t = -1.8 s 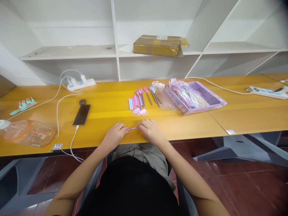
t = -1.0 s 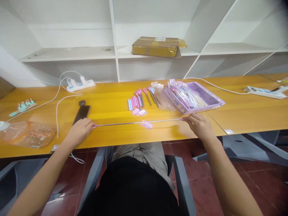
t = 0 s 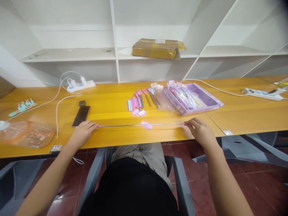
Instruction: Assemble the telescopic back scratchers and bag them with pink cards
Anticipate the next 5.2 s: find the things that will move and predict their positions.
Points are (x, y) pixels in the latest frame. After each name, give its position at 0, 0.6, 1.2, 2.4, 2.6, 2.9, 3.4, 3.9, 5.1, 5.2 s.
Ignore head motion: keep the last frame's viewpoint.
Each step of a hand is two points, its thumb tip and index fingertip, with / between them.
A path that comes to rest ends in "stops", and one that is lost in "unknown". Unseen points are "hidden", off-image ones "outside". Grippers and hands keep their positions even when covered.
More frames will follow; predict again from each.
pink telescopic back scratcher: (141, 125) (133, 121) (132, 109) (133, 106) (129, 104) (127, 107) (128, 103) (151, 92) (132, 105) (131, 106)
clear plastic bag: (163, 98) (163, 98) (163, 98) (165, 99) (163, 89) (134, 96) (118, 103) (109, 100) stops
left hand: (96, 129)/(100, 128) (126, 125)/(129, 124) (129, 112)/(129, 112) (128, 112)/(128, 108) (127, 110)/(129, 107) (131, 114)/(129, 113) (128, 110)/(127, 113) (121, 104)/(120, 106) (120, 103)/(118, 103) (120, 103)/(120, 103)
right hand: (185, 124)/(185, 125) (143, 119)/(140, 118) (163, 102)/(164, 100) (172, 101)/(171, 100) (165, 94)/(164, 93) (127, 105)/(126, 106) (130, 102)/(129, 102) (148, 93)/(144, 95) (133, 108)/(132, 104) (133, 109)/(132, 102)

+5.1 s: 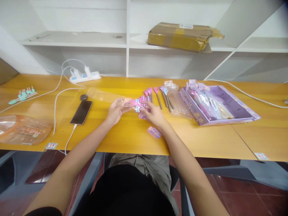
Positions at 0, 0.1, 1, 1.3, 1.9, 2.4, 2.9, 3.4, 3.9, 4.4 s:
pink telescopic back scratcher: (139, 105) (139, 106) (129, 104) (126, 103) (126, 104) (124, 103) (122, 100) (122, 101) (126, 100) (127, 99)
clear plastic bag: (112, 98) (112, 97) (110, 97) (111, 99) (115, 101) (119, 99) (121, 98) (122, 100) (125, 98) (125, 96)
left hand: (126, 102)/(124, 102) (126, 102)/(125, 102) (126, 102)/(124, 103) (128, 104)/(126, 105) (125, 102)/(124, 104) (132, 109)/(132, 109) (136, 114)/(136, 112) (132, 109)/(130, 106) (134, 109)/(132, 106) (136, 114)/(133, 102)
right hand: (141, 109)/(140, 104) (140, 109)/(140, 101) (142, 105)/(140, 103) (139, 108)/(136, 102) (139, 113)/(137, 108) (136, 118)/(137, 110) (134, 119)/(134, 110) (135, 118)/(136, 117) (135, 113)/(137, 114) (137, 111)/(138, 109)

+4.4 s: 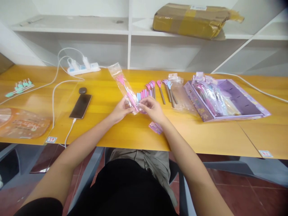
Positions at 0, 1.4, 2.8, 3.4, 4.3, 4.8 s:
pink telescopic back scratcher: (127, 92) (133, 124) (133, 131) (130, 135) stops
clear plastic bag: (125, 89) (133, 123) (133, 133) (129, 137) stops
left hand: (137, 109)/(134, 96) (133, 103)/(132, 102) (136, 109)/(137, 104) (137, 115)/(142, 104) (138, 114)/(142, 103) (139, 114)/(144, 104)
right hand: (138, 106)/(140, 104) (134, 115)/(137, 116) (139, 109)/(141, 110) (143, 103)/(144, 98) (147, 98)/(147, 94) (145, 101)/(143, 98)

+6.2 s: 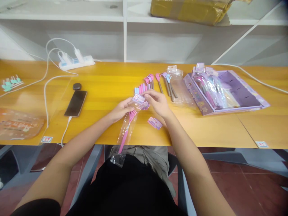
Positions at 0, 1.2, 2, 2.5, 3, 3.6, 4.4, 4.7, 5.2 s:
pink telescopic back scratcher: (127, 131) (129, 132) (128, 133) (128, 133) (127, 132) (127, 131) (128, 127) (128, 116) (218, 52)
clear plastic bag: (126, 132) (128, 134) (128, 134) (127, 134) (127, 133) (127, 132) (128, 129) (126, 112) (232, 33)
pink card: (139, 99) (138, 101) (138, 103) (137, 105) (136, 104) (133, 102) (131, 101) (117, 89) outside
left hand: (137, 108)/(140, 100) (138, 112)/(140, 97) (137, 112)/(141, 101) (132, 112)/(142, 103) (138, 109)/(138, 99) (135, 101)/(135, 104) (130, 98)/(131, 102) (116, 89)/(118, 93) (121, 92)/(123, 93)
right hand: (145, 95)/(140, 97) (143, 96)/(139, 97) (141, 98)/(141, 96) (142, 96)/(141, 95) (142, 98)/(141, 96) (136, 104)/(135, 103) (134, 104)/(136, 103) (127, 118)/(132, 119) (190, 72)/(187, 76)

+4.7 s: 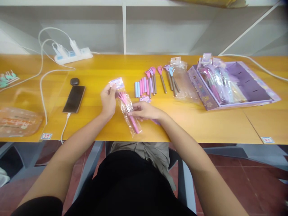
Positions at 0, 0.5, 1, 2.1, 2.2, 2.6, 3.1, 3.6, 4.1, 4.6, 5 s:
pink telescopic back scratcher: (128, 112) (231, 37) (225, 82) stops
clear plastic bag: (126, 108) (251, 12) (224, 81) stops
pink card: (117, 83) outside (217, 60) stops
metal rod with blue claw: (174, 80) (174, 80) (174, 80) (178, 75) (182, 75) (185, 74) (171, 79) (167, 81) (167, 82) (165, 82) (163, 82)
left hand: (115, 83)/(117, 88) (120, 86)/(122, 88) (129, 95)/(130, 94) (129, 94)/(130, 94) (126, 95)/(127, 94) (126, 92)/(127, 96) (130, 95)/(131, 98) (131, 96)/(131, 98) stops
right hand: (127, 114)/(132, 115) (197, 62)/(193, 67) unknown

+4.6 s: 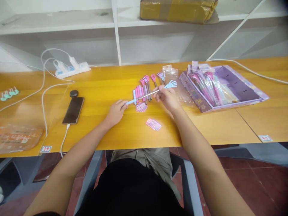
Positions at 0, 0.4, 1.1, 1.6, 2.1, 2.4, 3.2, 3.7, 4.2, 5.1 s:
metal rod with blue claw: (156, 92) (153, 92) (152, 94) (150, 96) (148, 97) (146, 98) (144, 100) (143, 101) (142, 102) (141, 102)
right hand: (158, 85)/(156, 93) (158, 87)/(155, 94) (174, 78)/(165, 86) (167, 82)/(161, 88) (161, 86)/(158, 90) (158, 88)/(156, 91) (154, 92)/(153, 95) (152, 93)/(151, 96) (151, 95)/(150, 97) (149, 96)/(148, 98)

